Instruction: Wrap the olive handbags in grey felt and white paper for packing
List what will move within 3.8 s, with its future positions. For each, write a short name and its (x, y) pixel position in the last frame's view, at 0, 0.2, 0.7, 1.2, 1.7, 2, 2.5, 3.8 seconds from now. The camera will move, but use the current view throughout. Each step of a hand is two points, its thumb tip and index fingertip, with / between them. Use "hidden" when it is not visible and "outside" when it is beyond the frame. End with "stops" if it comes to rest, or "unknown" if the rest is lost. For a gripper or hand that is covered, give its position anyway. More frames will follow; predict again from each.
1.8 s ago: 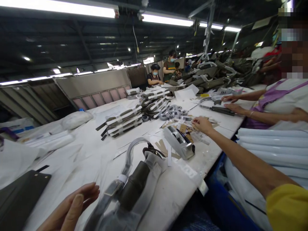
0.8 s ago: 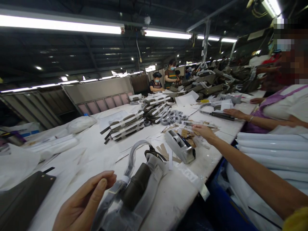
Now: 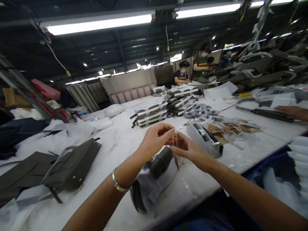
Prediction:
wrapped olive handbag: (155, 175) (155, 175) (160, 172) (147, 175) (147, 175) (147, 175) (147, 175) (154, 165)
brown hang tag with string: (176, 160) (180, 165) (175, 185) (164, 191) (156, 170) (139, 167) (128, 175) hidden
left hand: (177, 130)/(176, 131) (164, 130)/(166, 128) (142, 174)/(145, 173) (142, 169)/(145, 162) (121, 167)/(124, 152) (131, 168)/(129, 147) (131, 174)/(132, 153) (140, 184)/(127, 177)
right hand: (173, 146)/(167, 132) (171, 144)/(168, 146) (153, 164)/(155, 171) (145, 176)/(142, 169) (153, 173)/(152, 172) (138, 171)/(137, 154) (142, 162)/(141, 146) (175, 154)/(175, 144)

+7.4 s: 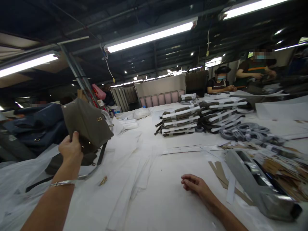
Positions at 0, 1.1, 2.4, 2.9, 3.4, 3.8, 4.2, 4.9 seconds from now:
olive handbag with gold clasp: (88, 125) (193, 203) (195, 206) (189, 200) (188, 204) stops
left hand: (76, 132)/(80, 134) outside/(191, 222) (182, 214)/(186, 205) (184, 228)/(191, 202) outside/(192, 227) outside/(195, 227) outside/(193, 226) outside/(191, 226)
right hand: (184, 179)/(181, 180) outside unknown

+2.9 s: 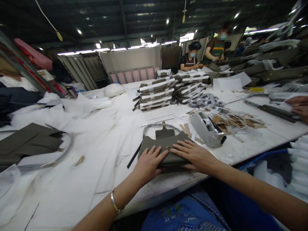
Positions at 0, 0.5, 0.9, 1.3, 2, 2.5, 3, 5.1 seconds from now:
translucent white wrapping sheet: (70, 192) (70, 192) (70, 192) (70, 192) (70, 192) (53, 194) (95, 168) (166, 151)
brown cardboard tag: (80, 160) (80, 160) (80, 160) (80, 160) (80, 160) (80, 160) (80, 160) (61, 130)
left hand: (163, 168)/(167, 151) (160, 176)/(168, 165) (169, 184)/(170, 164) (168, 183)/(169, 164) (167, 180)/(168, 165) (168, 180)/(168, 165) (169, 180)/(168, 162) (64, 134)/(62, 137)
right hand: (184, 163)/(171, 150) (182, 171)/(171, 159) (169, 158)/(168, 156) (162, 153)/(170, 156) (98, 167)/(88, 171) (90, 159)/(83, 162) (148, 139)/(134, 139) (165, 167)/(157, 157)

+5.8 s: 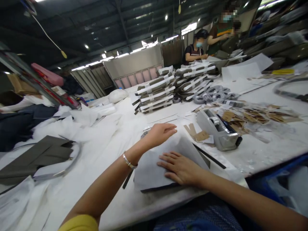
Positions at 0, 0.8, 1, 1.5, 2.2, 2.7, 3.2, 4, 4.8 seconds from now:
olive handbag with gold clasp: (169, 164) (169, 164) (169, 164) (169, 164) (169, 164) (169, 164) (169, 164) (168, 161) (166, 158)
translucent white wrapping sheet: (166, 162) (164, 158) (165, 160) (166, 161) (167, 161) (167, 158) (169, 160) (165, 156) (164, 154)
left hand: (176, 131)/(177, 127) (165, 182)/(166, 165) (164, 184)/(168, 168) (164, 187)/(169, 173) (165, 187)/(169, 173) (164, 194)/(167, 171) (157, 187)/(163, 176) (159, 157)/(154, 155) (157, 155)/(154, 153)
right hand: (166, 176)/(157, 164) (174, 173)/(164, 159) (175, 173)/(167, 161) (176, 173)/(169, 167) (175, 171)/(167, 167) (179, 176)/(168, 165) (186, 169)/(175, 167) (172, 153)/(173, 150) (172, 149)/(177, 151)

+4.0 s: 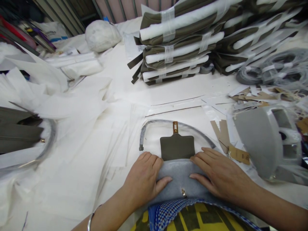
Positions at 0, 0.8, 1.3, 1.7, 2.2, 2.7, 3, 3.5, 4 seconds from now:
olive handbag with gold clasp: (181, 180) (181, 180) (180, 180) (180, 180) (180, 182) (181, 179) (180, 181) (182, 187) (183, 184)
translucent white wrapping sheet: (181, 178) (181, 178) (180, 178) (180, 178) (180, 180) (181, 178) (184, 183) (194, 200) (192, 205)
left hand: (171, 178)/(162, 167) (168, 177)/(162, 168) (167, 171)/(163, 162) (163, 169)/(164, 167) (170, 174)/(163, 171) (171, 170)/(165, 161) (176, 180)/(177, 171) (184, 217)/(183, 181) (185, 218)/(183, 184)
right hand: (191, 173)/(192, 165) (194, 172)/(199, 170) (194, 165)/(195, 166) (193, 171)/(196, 169) (192, 169)/(199, 171) (185, 165)/(194, 164) (185, 166)/(195, 163) (187, 170)/(189, 162) (185, 195)/(182, 196)

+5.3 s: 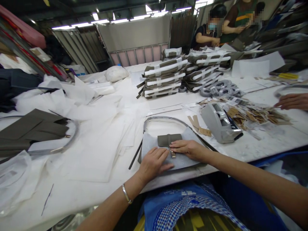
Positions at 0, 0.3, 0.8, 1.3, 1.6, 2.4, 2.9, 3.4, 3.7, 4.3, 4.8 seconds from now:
left hand: (173, 166)/(171, 152) (170, 166)/(177, 162) (172, 166)/(177, 162) (173, 166)/(177, 162) (172, 166)/(177, 162) (172, 166)/(177, 162) (171, 162)/(174, 156) (170, 160)/(172, 153) (169, 158)/(171, 153) (170, 156)/(172, 154) (168, 156)/(167, 157)
right hand: (179, 151)/(170, 151) (177, 151)/(170, 152) (173, 152)/(173, 153) (173, 152)/(176, 155) (172, 152)/(175, 154) (171, 150)/(173, 152) (177, 152)/(166, 153) (174, 152)/(167, 151) stops

